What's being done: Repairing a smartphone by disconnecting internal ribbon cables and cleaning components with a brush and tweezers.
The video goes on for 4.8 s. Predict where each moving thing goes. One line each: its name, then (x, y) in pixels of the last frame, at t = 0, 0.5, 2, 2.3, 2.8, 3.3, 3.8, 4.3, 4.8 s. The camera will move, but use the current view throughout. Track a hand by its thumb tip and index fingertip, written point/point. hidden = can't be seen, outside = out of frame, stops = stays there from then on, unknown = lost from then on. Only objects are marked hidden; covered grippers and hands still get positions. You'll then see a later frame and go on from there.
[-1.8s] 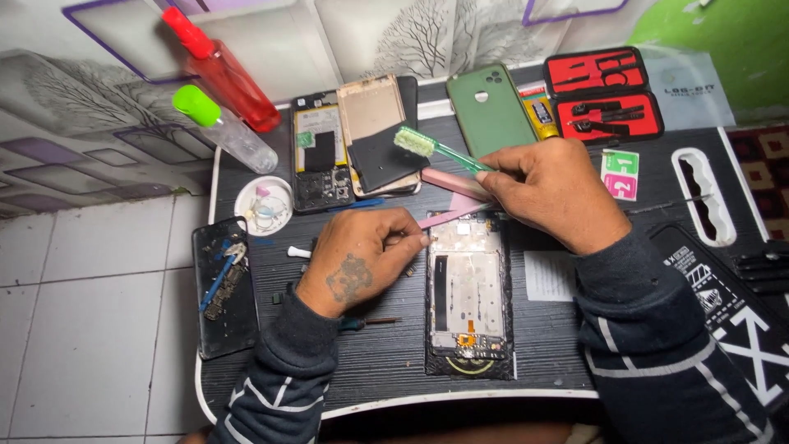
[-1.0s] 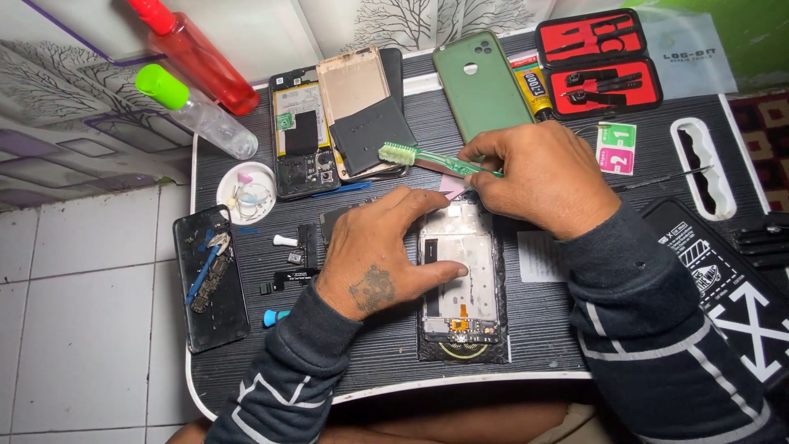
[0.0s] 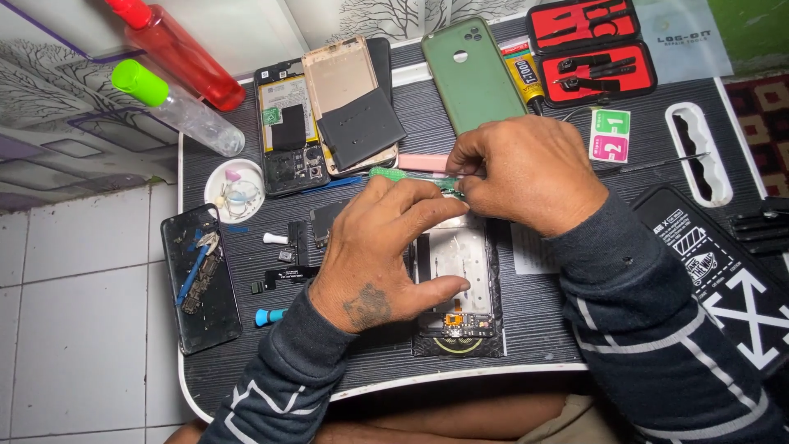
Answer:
green toothbrush: (446, 184) (460, 233) stops
small circuit board with orange ribbon: (466, 323) (466, 323) (466, 323) (451, 288) (454, 272) (454, 271) (452, 267) stops
left hand: (465, 278)/(461, 210) (459, 353)/(482, 270) (457, 362)/(437, 351) (457, 353)/(442, 330) (454, 348)/(442, 325) (451, 348)/(439, 330) (447, 345)/(440, 330) (449, 343)/(445, 334) (452, 343)/(446, 336)
right hand: (470, 182)/(457, 172) (463, 130)/(465, 118) (486, 325)/(482, 319) (475, 340)/(476, 318) (468, 358)/(475, 328) (473, 352)/(473, 333) (474, 347)/(469, 334) (476, 340)/(469, 328) (477, 340)/(473, 330)

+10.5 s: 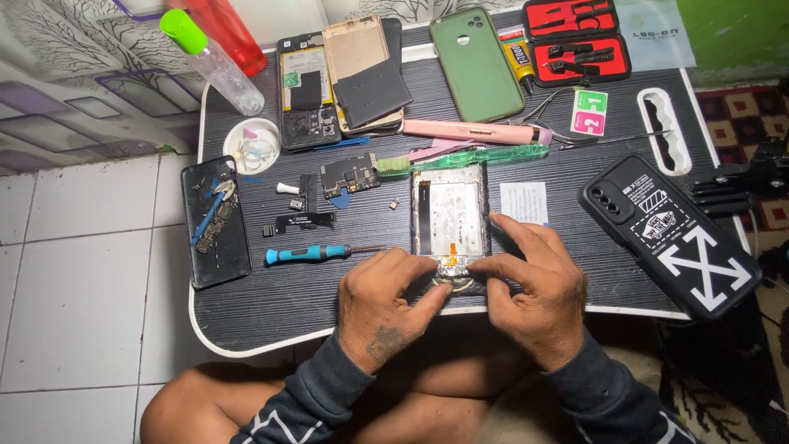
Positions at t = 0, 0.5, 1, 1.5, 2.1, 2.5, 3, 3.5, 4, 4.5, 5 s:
pink tweezers: (435, 149) (435, 149) (435, 149) (435, 149) (435, 149) (403, 153) (401, 144) (472, 97) (483, 193) (476, 198) (475, 198)
left hand: (450, 284)/(434, 270) (451, 283)/(444, 274) (446, 279)/(439, 270) (439, 274)/(440, 268) (441, 273)/(437, 273) (439, 272)/(438, 272) (440, 273)/(439, 271) (440, 273)/(438, 269) (442, 272)/(439, 262) stops
right hand: (498, 269)/(475, 272) (501, 271)/(477, 268) (493, 268)/(471, 263) (497, 265)/(478, 259) (441, 146)/(417, 128) (420, 156)/(408, 153) (422, 142)/(419, 137) (462, 95)/(463, 57) (476, 190)/(514, 118) (465, 200)/(486, 136) (464, 204)/(486, 137)

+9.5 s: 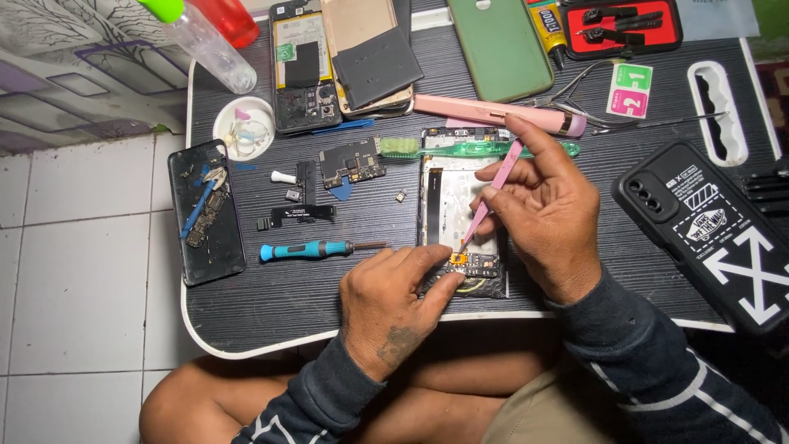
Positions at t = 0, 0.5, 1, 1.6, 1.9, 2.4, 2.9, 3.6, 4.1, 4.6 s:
pink tweezers: (491, 196) (488, 196) (486, 195) (487, 195) (534, 201) (548, 303) (539, 323) (524, 332) (519, 329) (515, 326)
right hand: (481, 192)/(510, 119) (479, 191)/(508, 116) (479, 189)/(502, 114) (478, 187)/(504, 113) (535, 196)/(597, 115) (538, 298)/(600, 263) (523, 318)/(575, 296) (510, 333)/(550, 317) (502, 325)/(545, 304) (502, 321)/(536, 300)

